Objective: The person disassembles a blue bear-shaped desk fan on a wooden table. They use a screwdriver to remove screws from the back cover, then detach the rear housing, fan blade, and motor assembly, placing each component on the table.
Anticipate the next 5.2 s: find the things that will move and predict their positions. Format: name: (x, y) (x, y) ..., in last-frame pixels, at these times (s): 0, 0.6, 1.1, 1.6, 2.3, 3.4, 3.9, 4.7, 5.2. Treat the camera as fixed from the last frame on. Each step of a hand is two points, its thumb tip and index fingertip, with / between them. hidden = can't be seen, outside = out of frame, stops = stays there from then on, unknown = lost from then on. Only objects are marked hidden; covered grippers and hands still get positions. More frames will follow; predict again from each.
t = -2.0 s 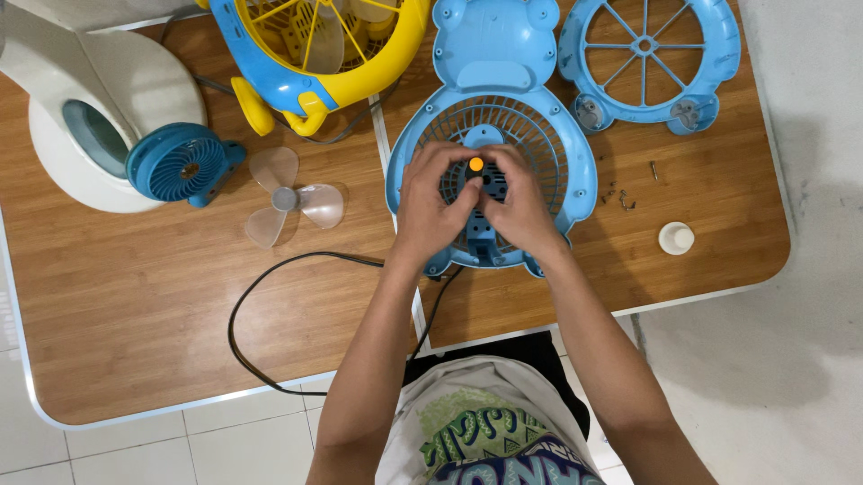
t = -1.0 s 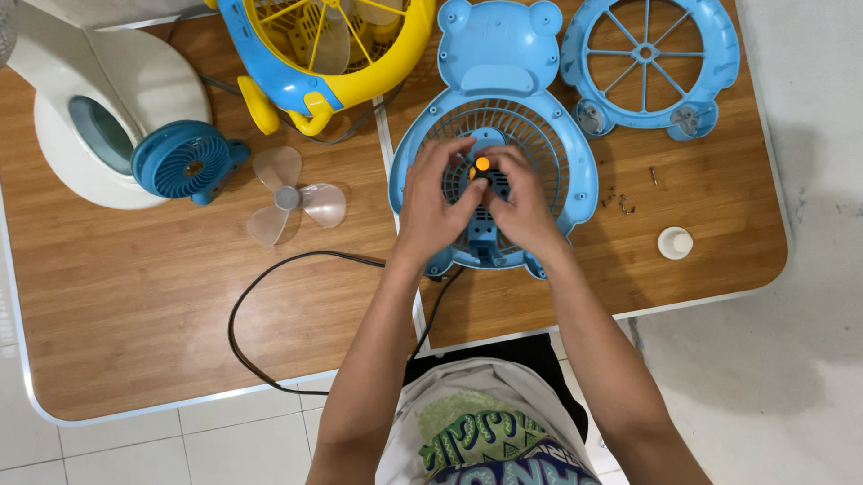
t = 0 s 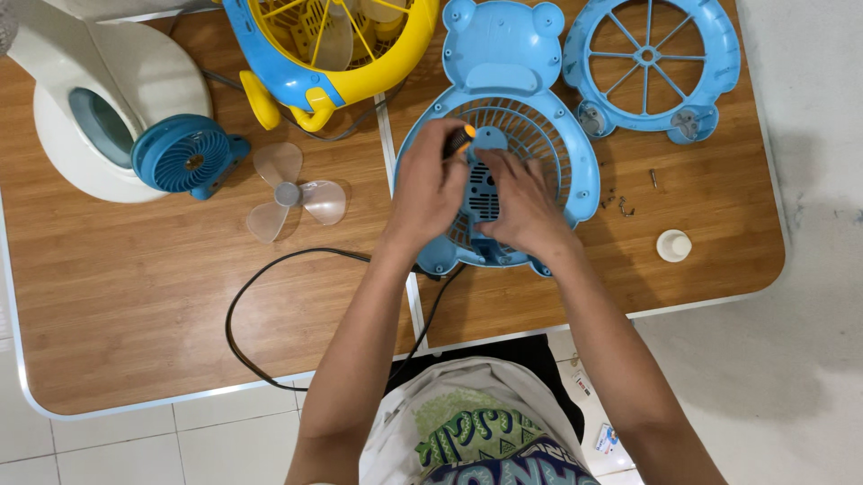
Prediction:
black and orange screwdriver: (460, 137) (460, 163) (462, 175) (456, 177) (432, 183) (445, 171) (444, 163) (570, 140) (635, 141)
blue slotted motor cover: (485, 190) (497, 172) (515, 166) (516, 168) (505, 177) (498, 147) (499, 154) (651, 136) (704, 144)
long metal screw: hidden hidden hidden hidden hidden hidden hidden (661, 153) (670, 173)
left hand: (457, 156)/(463, 126) (460, 181)/(466, 154) (479, 187)/(475, 166) (490, 180)/(488, 169) (473, 176)/(479, 175) (488, 178)/(463, 143) (482, 165)/(463, 150) (617, 154)/(594, 131) (674, 159)/(651, 134)
right hand: (479, 237)/(481, 150) (489, 221)/(493, 133) (501, 218)/(504, 123) (505, 220)/(503, 142) (497, 231)/(491, 159) (488, 162)/(492, 154) (542, 142)/(549, 136) (692, 146)/(697, 135) (704, 164)/(707, 148)

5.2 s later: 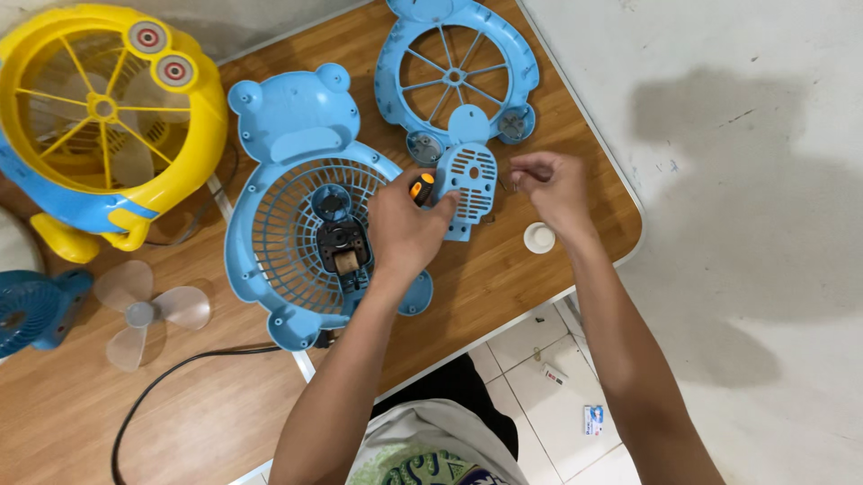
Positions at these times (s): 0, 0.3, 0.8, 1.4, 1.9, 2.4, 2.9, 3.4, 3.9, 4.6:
black and orange screwdriver: (422, 189) (423, 190) (410, 190) (274, 230) (101, 361) (119, 391) (127, 375) (115, 377) (125, 364) (115, 327)
blue slotted motor cover: (468, 178) (471, 179) (461, 176) (343, 193) (167, 305) (165, 339) (162, 328) (154, 325) (165, 314) (180, 309)
left hand: (457, 195)/(436, 177) (459, 193)/(440, 175) (446, 191)/(430, 177) (316, 228)/(305, 213) (134, 336)/(128, 337) (137, 377)/(113, 367) (141, 371)/(121, 360) (128, 367)/(106, 360) (135, 357)/(112, 348) (130, 325)/(111, 304)
right hand: (517, 176)/(514, 163) (508, 173)/(506, 164) (513, 156)/(513, 144) (357, 203)/(355, 165) (174, 313)/(162, 274) (187, 344)/(169, 308) (185, 339)/(165, 300) (181, 344)/(179, 291) (198, 344)/(193, 302) (168, 336)/(154, 302)

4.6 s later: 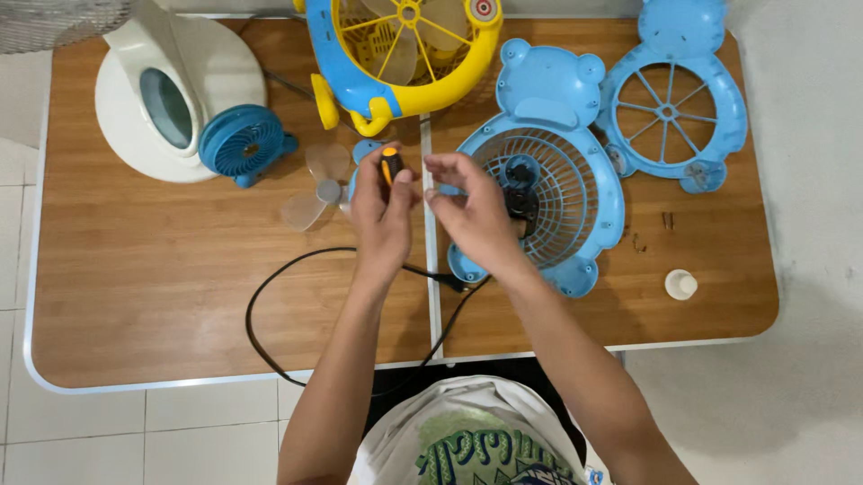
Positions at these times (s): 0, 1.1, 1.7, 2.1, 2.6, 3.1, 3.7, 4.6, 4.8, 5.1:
black and orange screwdriver: (391, 166) (516, 173) (517, 175) (521, 177) (528, 183) (532, 184) (532, 182) (533, 184) (535, 187) (544, 187)
left hand: (405, 170)/(396, 145) (533, 184)/(523, 160) (532, 185)/(524, 161) (533, 187)/(528, 163) (535, 194)/(538, 169) (537, 194)/(541, 172) (536, 192)/(543, 169) (533, 194)/(544, 171) (528, 197)/(549, 175) (533, 195)/(555, 175)
right hand: (427, 195)/(428, 161) (537, 211)/(539, 188) (536, 210)/(538, 191) (536, 209)/(539, 193) (536, 211)/(537, 191) (537, 211)/(537, 191) (537, 209)/(537, 192) stops

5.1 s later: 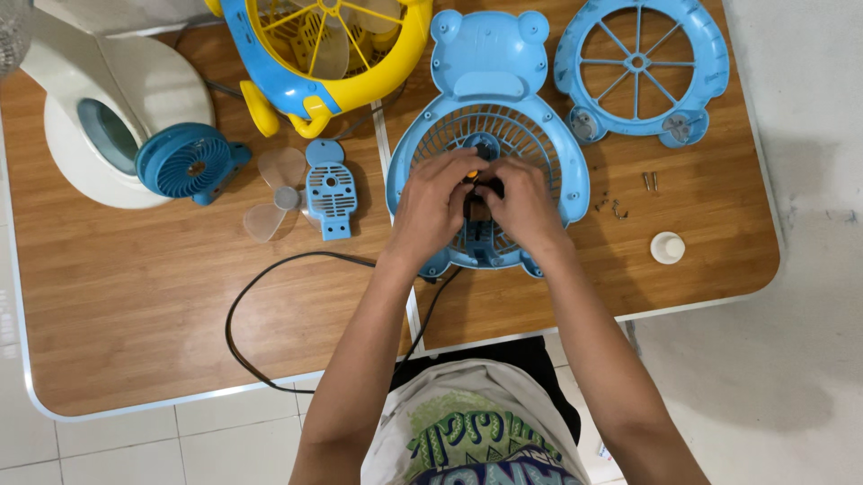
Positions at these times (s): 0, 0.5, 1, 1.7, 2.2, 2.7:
right hand: (481, 189)/(484, 175) (481, 192)/(478, 176) (479, 191)/(475, 176) (469, 185)/(472, 183) stops

